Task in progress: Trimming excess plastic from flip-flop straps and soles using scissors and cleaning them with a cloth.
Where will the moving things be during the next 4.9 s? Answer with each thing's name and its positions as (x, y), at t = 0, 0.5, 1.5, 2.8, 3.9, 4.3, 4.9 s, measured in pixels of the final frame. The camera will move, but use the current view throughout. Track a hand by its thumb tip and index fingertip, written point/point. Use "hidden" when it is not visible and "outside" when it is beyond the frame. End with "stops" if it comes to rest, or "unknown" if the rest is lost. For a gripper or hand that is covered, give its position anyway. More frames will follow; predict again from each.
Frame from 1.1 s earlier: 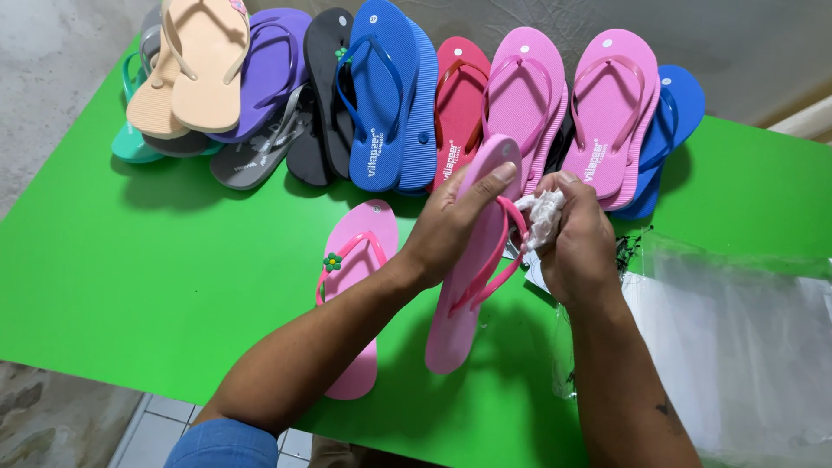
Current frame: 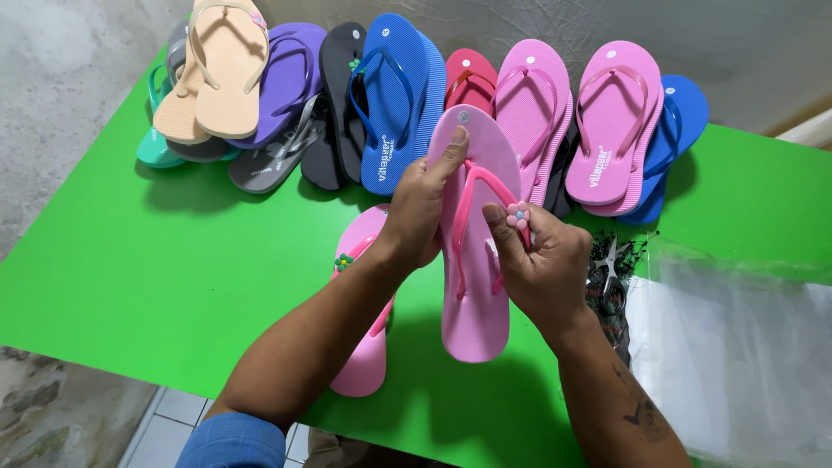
pink flip-flop with pink flower: (473, 234) (457, 217) (494, 217) (474, 254) (477, 239) (478, 247) (459, 223)
crumpled white cloth: hidden (549, 227) hidden (526, 213) (517, 233) (515, 257) (491, 253)
left hand: (472, 129)/(472, 166) (425, 124)/(480, 134) (536, 202)/(495, 137) (459, 130)/(484, 176) (472, 154)/(479, 120) (470, 166)/(495, 150) (398, 121)/(452, 154)
right hand: (489, 208)/(513, 252) (566, 207)/(547, 207) (529, 216)/(532, 219) (507, 204)/(523, 202) (527, 196)/(509, 204) (534, 199)/(501, 227) (495, 217)/(477, 236)

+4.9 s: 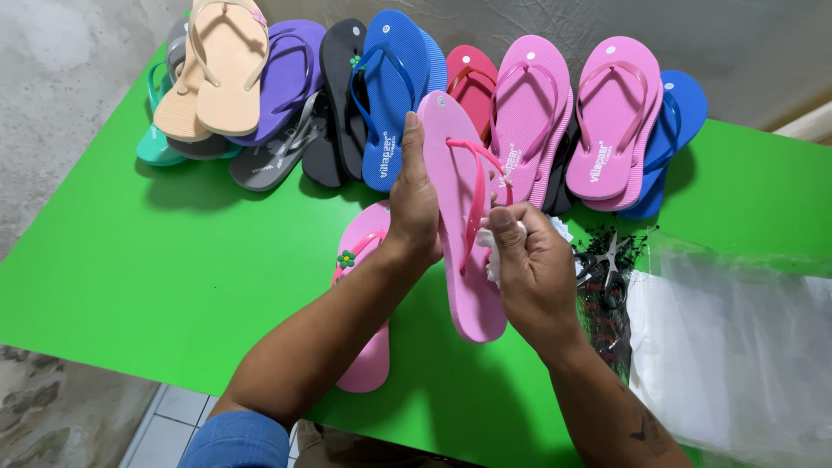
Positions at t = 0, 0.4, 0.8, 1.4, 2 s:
pink flip-flop with pink flower: (463, 217) (453, 205) (465, 183) (515, 263) (513, 281)
crumpled white cloth: (495, 247) (481, 257) (504, 258) (651, 182) (633, 194)
left hand: (402, 115)/(456, 148) (395, 108)/(453, 138) (436, 119)/(479, 143) (542, 204)/(550, 213) (563, 233)/(541, 253)
right hand: (499, 210)/(481, 230) (469, 262)/(469, 236) (466, 238)/(481, 237) (617, 184)/(654, 164) (626, 158)/(632, 152)

